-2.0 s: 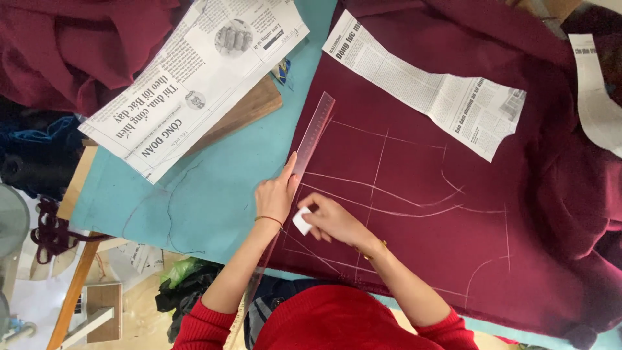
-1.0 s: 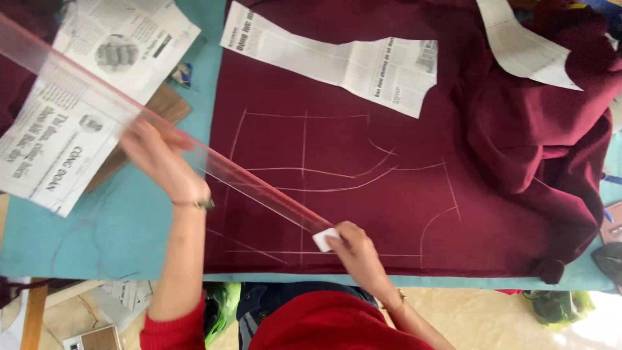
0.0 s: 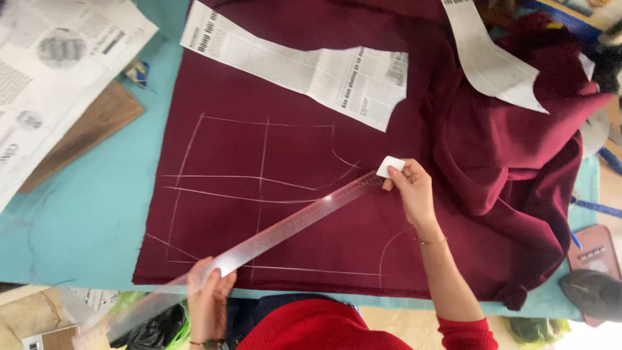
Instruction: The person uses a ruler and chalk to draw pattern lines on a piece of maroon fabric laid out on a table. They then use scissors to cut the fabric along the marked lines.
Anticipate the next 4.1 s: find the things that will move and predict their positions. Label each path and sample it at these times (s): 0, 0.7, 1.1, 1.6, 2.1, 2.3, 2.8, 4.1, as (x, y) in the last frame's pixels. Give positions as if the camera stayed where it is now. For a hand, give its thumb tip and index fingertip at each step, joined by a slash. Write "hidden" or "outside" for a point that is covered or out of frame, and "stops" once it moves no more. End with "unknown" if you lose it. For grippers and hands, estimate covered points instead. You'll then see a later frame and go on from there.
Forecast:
long clear pink ruler: (236, 258) (243, 274) (238, 294) (228, 293) (213, 280) (206, 270) (196, 235) (222, 235)
white square tailor's chalk: (391, 167) (383, 164) (358, 164) (352, 171) (339, 182) (333, 185) (321, 187) (339, 173)
left hand: (218, 270)/(210, 258) (237, 282)/(228, 277) (246, 287)/(236, 285) (241, 283)/(234, 279) (229, 268)/(221, 265) (224, 258)/(217, 254) (214, 230)/(205, 223) (224, 233)/(214, 227)
right hand: (390, 169)/(390, 169) (383, 168)/(383, 167) (362, 166)/(358, 163) (362, 162)/(366, 171) (348, 173)/(357, 182) (338, 182)/(348, 186) (325, 188)/(332, 190) (340, 173)/(344, 175)

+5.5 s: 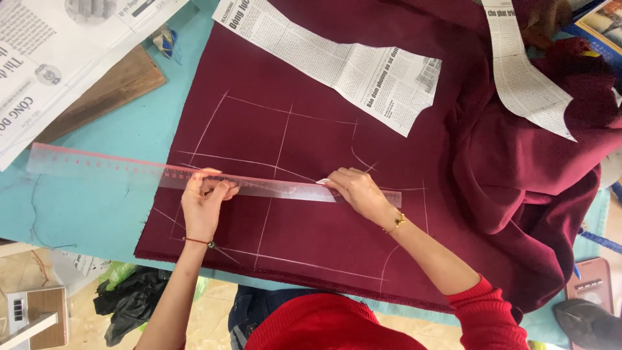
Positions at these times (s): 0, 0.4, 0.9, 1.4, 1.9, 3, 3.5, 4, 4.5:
long clear pink ruler: (216, 182) (218, 174) (220, 173) (216, 200) (287, 224) (268, 178) (343, 185) (420, 171) (432, 180)
white square tailor's chalk: (324, 182) (330, 169) (327, 181) (303, 231) (343, 282) (319, 236) (378, 238) (435, 218) (468, 247)
left hand: (225, 183)/(218, 173) (227, 175)/(221, 164) (227, 172)/(217, 161) (216, 201)/(215, 187) (239, 214)/(229, 190) (172, 232)/(164, 221) (228, 215)/(218, 183) (311, 235)/(308, 200) (399, 249)/(411, 219)
right hand: (326, 183)/(330, 189) (330, 172)/(331, 174) (327, 182)/(329, 186) (308, 230)/(308, 230) (346, 281)/(348, 289) (319, 237)/(316, 241) (381, 241)/(380, 257) (440, 219)/(439, 228) (502, 258)/(501, 250)

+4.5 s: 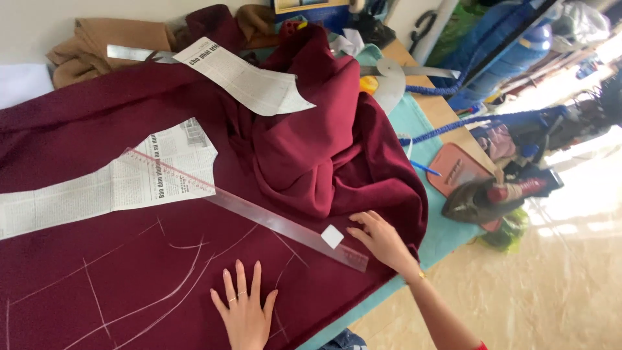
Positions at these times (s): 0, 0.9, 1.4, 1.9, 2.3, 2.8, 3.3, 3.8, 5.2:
large black tailor's scissors: hidden hidden hidden hidden hidden (393, 146) (393, 146) (389, 156) (405, 142)
maroon fabric: (204, 209) (204, 209) (204, 209) (204, 209) (204, 209) (222, 214) (225, 215) (219, 217) (219, 217)
shorter curved newspaper pattern piece: (248, 83) (248, 83) (248, 83) (248, 83) (248, 83) (219, 84) (203, 143) stops
white measuring tape: (409, 148) (409, 148) (409, 148) (409, 148) (409, 148) (409, 148) (409, 148) (409, 148) (414, 161)
left hand: (276, 292)/(257, 264) (235, 308)/(202, 300) outside (250, 309)/(215, 302) (291, 297)/(270, 271) (289, 295)/(273, 269) (294, 295)/(278, 268) (301, 260)/(264, 239) (275, 318)/(250, 297)
right hand: (349, 230)/(350, 220) (279, 116)/(276, 108) unknown

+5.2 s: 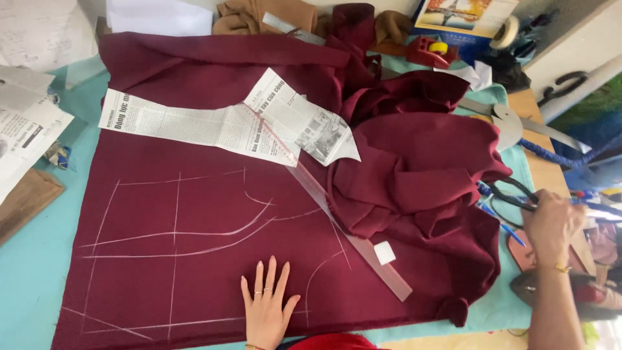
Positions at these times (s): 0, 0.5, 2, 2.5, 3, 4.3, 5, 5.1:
large black tailor's scissors: (496, 192) (548, 193) (465, 214) (433, 306) outside outside outside outside
white measuring tape: (498, 214) (511, 223) (541, 281) stops
left hand: (300, 293)/(288, 263) (306, 290)/(297, 257) (412, 189)/(414, 156) (337, 253)/(338, 221) outside/(289, 318) outside/(305, 341) stops
right hand: (526, 210)/(535, 206) (553, 243)/(564, 248) (447, 245)/(452, 225) (430, 348)/(415, 315) outside outside outside outside

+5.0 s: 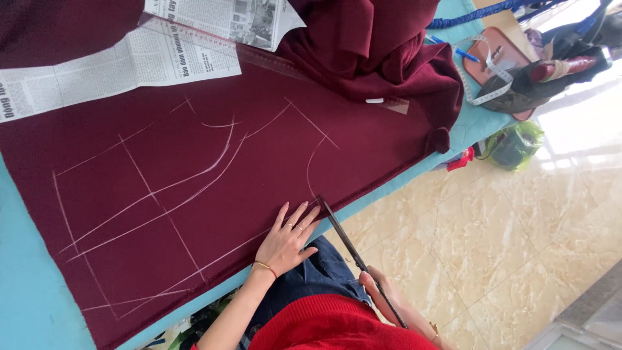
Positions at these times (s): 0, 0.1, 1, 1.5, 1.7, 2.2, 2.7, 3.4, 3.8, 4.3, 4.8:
large black tailor's scissors: (360, 262) (360, 260) (345, 255) (341, 256) (339, 256) (333, 248) (322, 247) (306, 238) (297, 233) (294, 224) (289, 215)
maroon fabric: (228, 112) (228, 112) (228, 112) (228, 112) (228, 112) (228, 112) (226, 102) (228, 102) (229, 99) (233, 98) (233, 96)
left hand: (320, 251)/(320, 218) (320, 250)/(320, 218) (317, 248)/(315, 215) (315, 249)/(313, 215) (313, 250)/(310, 213) (310, 248)/(308, 212) (289, 232)/(294, 209) (268, 215)/(283, 203) (244, 193)/(275, 193) (241, 189)/(275, 194) (234, 184)/(271, 191)
right hand: (362, 270)/(364, 289) (364, 269)/(365, 289) (342, 260)/(340, 279) (339, 256)/(339, 280) (337, 256)/(338, 280) (329, 253)/(327, 272) (322, 247)/(322, 272) (305, 234)/(299, 259) (295, 231)/(286, 255) (293, 220)/(284, 245) (289, 207)/(274, 227)

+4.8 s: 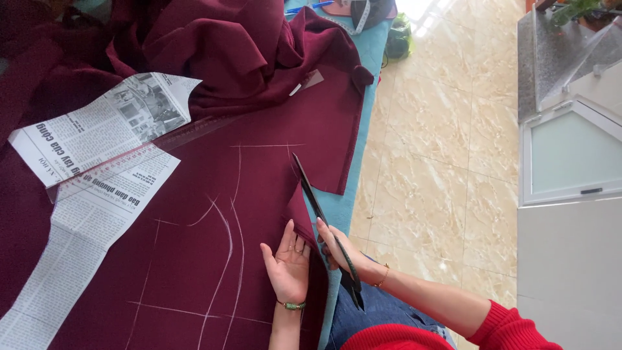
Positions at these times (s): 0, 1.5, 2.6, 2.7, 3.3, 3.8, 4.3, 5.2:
large black tailor's scissors: (324, 224) (307, 209) (346, 180) (349, 169) (344, 137) (335, 129) (324, 131) (309, 131)
left hand: (262, 244)/(291, 221) (247, 251)/(277, 224) (319, 230)/(310, 209) (309, 208)/(294, 190) (303, 172)/(274, 159) (302, 166)/(273, 152) stops
right hand: (320, 218)/(322, 243) (303, 205)/(306, 229) (341, 168)/(347, 196) (345, 160)/(353, 184) (345, 136)/(356, 152) (336, 129)/(354, 136) (323, 134)/(339, 142) (306, 133)/(327, 134)

